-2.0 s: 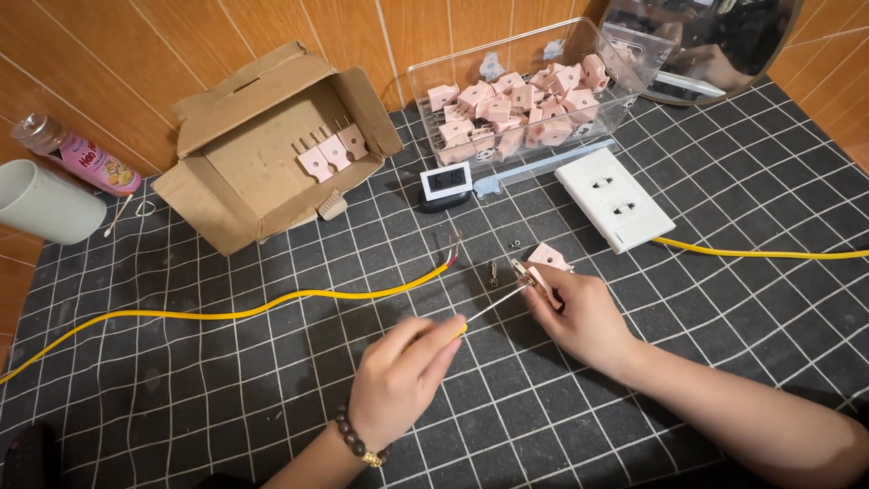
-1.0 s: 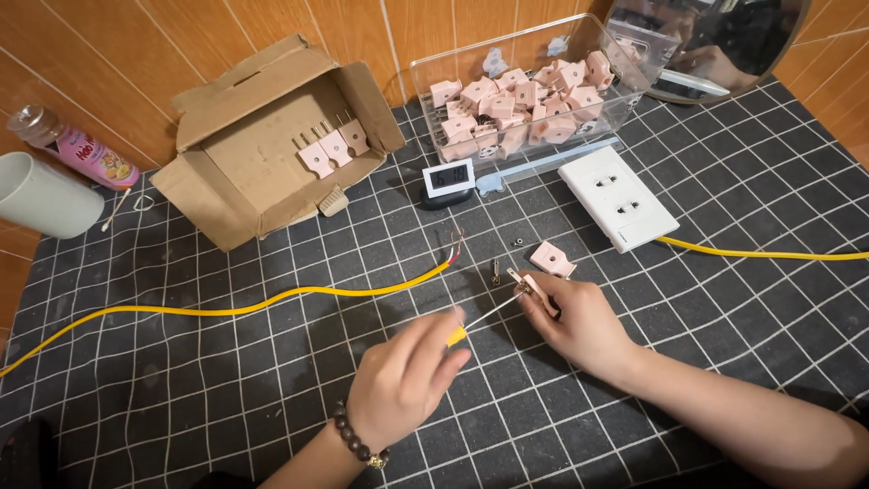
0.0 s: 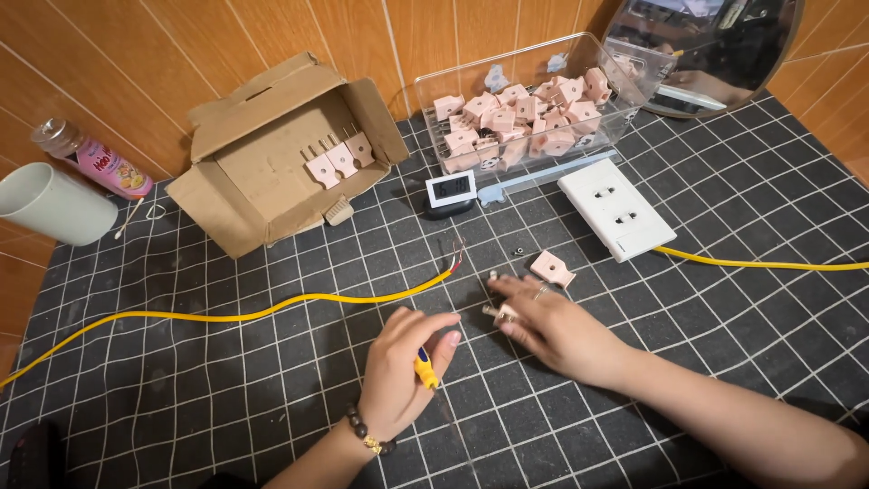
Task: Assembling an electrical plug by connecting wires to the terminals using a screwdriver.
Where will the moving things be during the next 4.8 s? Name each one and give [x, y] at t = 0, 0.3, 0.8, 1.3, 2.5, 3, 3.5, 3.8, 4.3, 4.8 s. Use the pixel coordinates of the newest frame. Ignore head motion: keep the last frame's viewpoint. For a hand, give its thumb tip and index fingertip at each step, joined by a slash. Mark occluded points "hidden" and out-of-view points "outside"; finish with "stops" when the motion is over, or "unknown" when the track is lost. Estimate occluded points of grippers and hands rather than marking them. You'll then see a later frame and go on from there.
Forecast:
yellow and blue screwdriver: [430, 380] [452, 394] [459, 400] [438, 406] [453, 323] [452, 333] [451, 329] [455, 325] [451, 331] [453, 336]
pink plug body with terminals: [508, 315] [508, 352] [517, 314] [509, 354] [530, 285] stops
metal plug prong: [493, 277] [482, 350] [486, 356] [494, 346] [515, 268] [517, 267] [516, 270] [509, 277] [518, 268] [517, 271]
left hand: [458, 338]/[459, 320] [472, 356]/[477, 328] [481, 358]/[477, 356] [473, 354]/[490, 346] [453, 342]/[445, 319] [454, 345]/[445, 328] [449, 338]/[444, 320] [457, 340]/[455, 316] [453, 337]/[450, 322] [450, 343]/[450, 330]
right hand: [501, 331]/[501, 325] [499, 369]/[478, 350] [508, 315]/[507, 341] [502, 346]/[499, 378] [526, 286]/[507, 295] [527, 290]/[514, 306] [525, 297]/[519, 308] [525, 300]/[518, 305] [528, 286]/[523, 309] [528, 291]/[523, 316]

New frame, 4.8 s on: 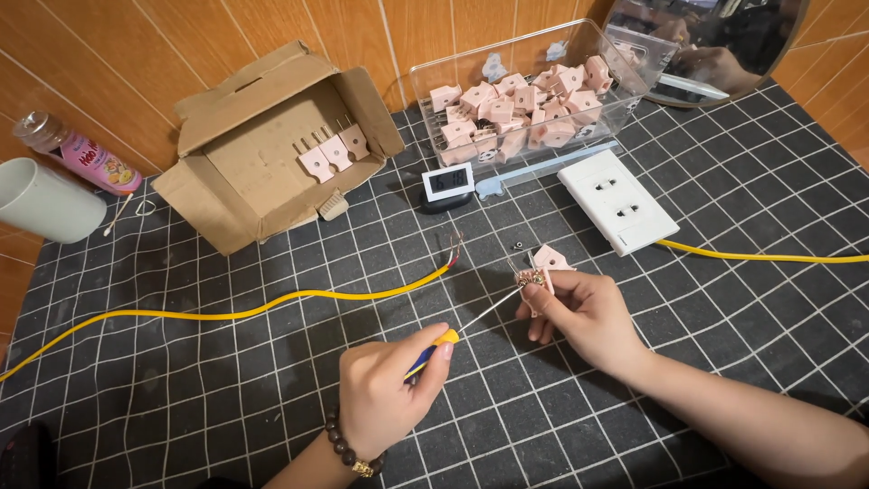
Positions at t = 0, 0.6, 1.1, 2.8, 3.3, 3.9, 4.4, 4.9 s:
yellow and blue screwdriver: [449, 337] [452, 332] [447, 332] [369, 345] stops
pink plug body with terminals: [535, 285] [533, 284] [529, 290] [540, 273] [536, 270] [535, 270] [521, 326] [524, 303]
pink plug cover: [551, 259] [551, 259] [551, 259] [551, 259] hidden hidden [499, 336] [485, 320]
metal plug prong: [515, 268] [515, 270] [512, 276] [522, 262] [518, 257] [510, 280] [503, 302] [512, 277]
right hand: [526, 289]/[521, 314] [523, 294]/[525, 318] [521, 299]/[525, 325] [537, 279]/[545, 289] [532, 278]/[540, 291] [528, 273]/[532, 292] [515, 331]/[496, 339] [520, 307]/[496, 305]

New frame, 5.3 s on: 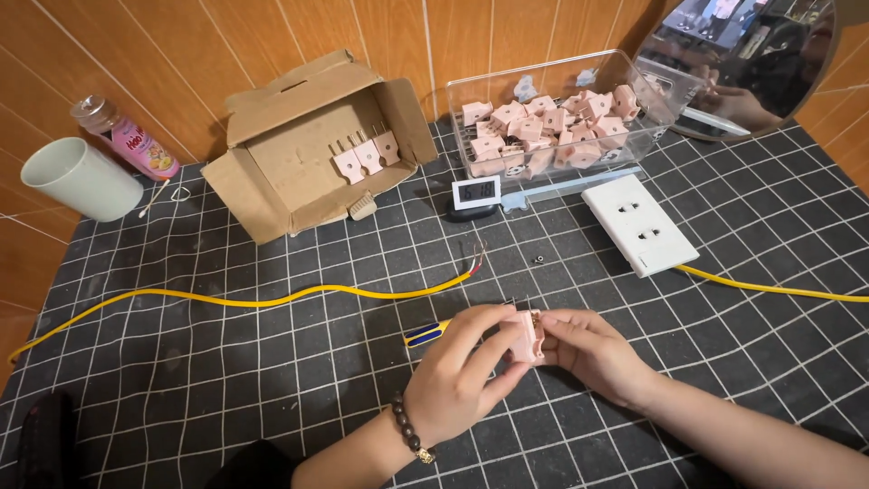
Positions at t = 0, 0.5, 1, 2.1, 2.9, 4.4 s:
pink plug body with terminals: [535, 336] [531, 335] [501, 331] [506, 333] [513, 337] [522, 348]
pink plug cover: [520, 337] [526, 331] [501, 330] [508, 331] [513, 335] [524, 347]
small dark screw: [535, 262] [535, 262] hidden hidden [517, 350] [526, 355]
left hand: [528, 356]/[522, 326] [543, 368]/[529, 340] [501, 329]/[495, 321] [497, 322]/[501, 324] [512, 337]/[512, 337] [520, 350]/[518, 338]
right hand: [544, 321]/[520, 336] [526, 356]/[508, 338] [544, 300]/[535, 253] [551, 304]/[542, 299] [522, 356]/[519, 345] [526, 364]/[521, 330]

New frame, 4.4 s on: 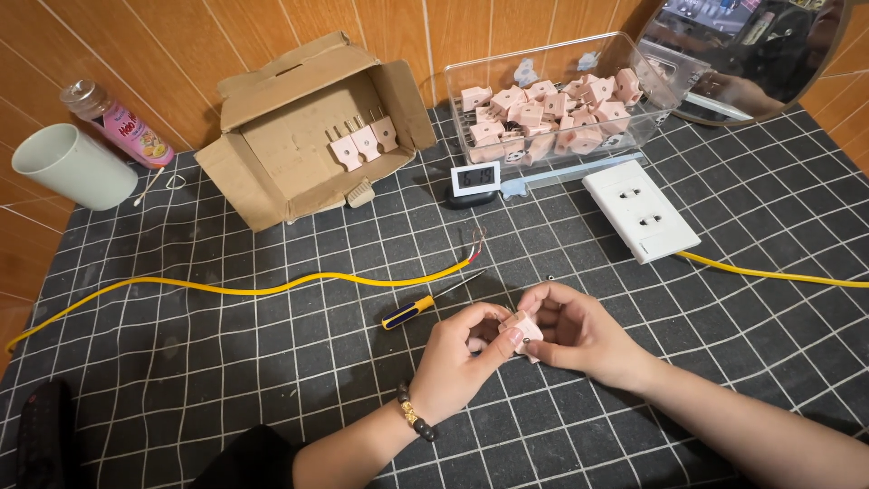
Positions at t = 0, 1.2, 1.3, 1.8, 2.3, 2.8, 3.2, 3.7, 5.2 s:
yellow and blue screwdriver: [425, 303] [425, 303] [425, 303] [425, 303] [425, 303] [425, 303] [440, 303] [507, 291] [505, 297]
pink plug body with terminals: [521, 334] [515, 328] [518, 331] [526, 344] [525, 344] [525, 336] [560, 264] [569, 259] [556, 267]
pink plug cover: [523, 334] [516, 326] [520, 331] [526, 344] [525, 344] [525, 336] [560, 264] [569, 260] [550, 270]
small dark screw: [525, 341] [515, 328] [519, 333] [527, 349] [528, 346] [529, 342] [561, 266] [569, 263] [550, 274]
left hand: [519, 336]/[517, 324] [503, 321]/[504, 318] [511, 328]/[509, 323] [523, 339]/[518, 326] [526, 343]/[516, 331] [517, 333]/[502, 321] [407, 322]/[433, 297] [485, 323]/[482, 299] [486, 318]/[486, 304]
right hand: [525, 350]/[521, 317] [554, 284]/[550, 273] [554, 278]/[553, 274] [533, 330]/[515, 336] [529, 361]/[504, 339] [532, 363]/[514, 337] [559, 282]/[553, 279] [567, 278]/[564, 265] [550, 292]/[554, 275]

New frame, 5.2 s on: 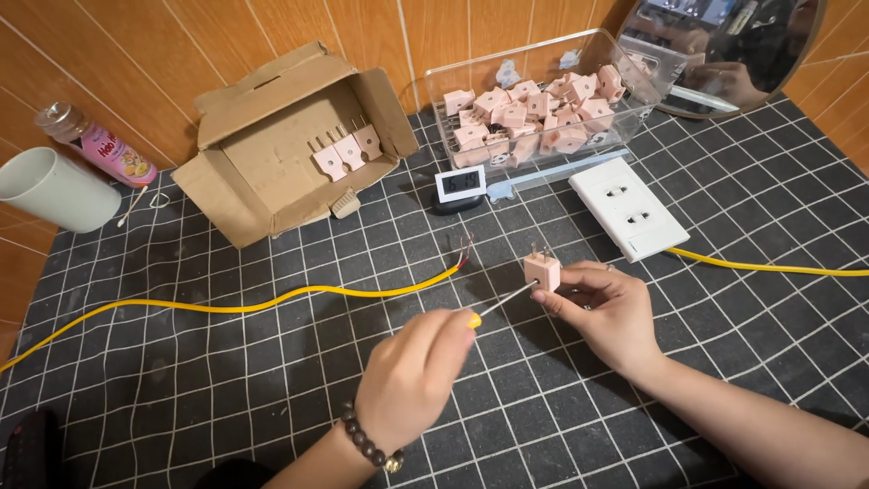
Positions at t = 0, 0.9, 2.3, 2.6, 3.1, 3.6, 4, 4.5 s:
yellow and blue screwdriver: [474, 321] [477, 322] [480, 320] [475, 324] [478, 336] [466, 328] [481, 333] [470, 350]
pink plug body with terminals: [543, 273] [541, 275] [539, 281] [554, 269] [570, 272] [551, 275] [537, 296] [548, 280]
pink plug cover: [538, 276] [536, 278] [534, 284] [548, 272] [564, 275] [547, 278] [533, 299] [542, 283]
left hand: [471, 331]/[471, 316] [477, 336]/[473, 314] [471, 336]/[484, 319] [472, 334]/[492, 320] [463, 312]/[508, 347] [480, 338]/[484, 319] [479, 343]/[466, 342] [479, 338]/[501, 359]
right hand: [538, 299]/[542, 281] [536, 300]/[537, 282] [536, 304]/[541, 291] [550, 294]/[564, 277] [561, 294]/[582, 274] [549, 301]/[565, 276] [534, 317]/[534, 305] [546, 312]/[563, 282]

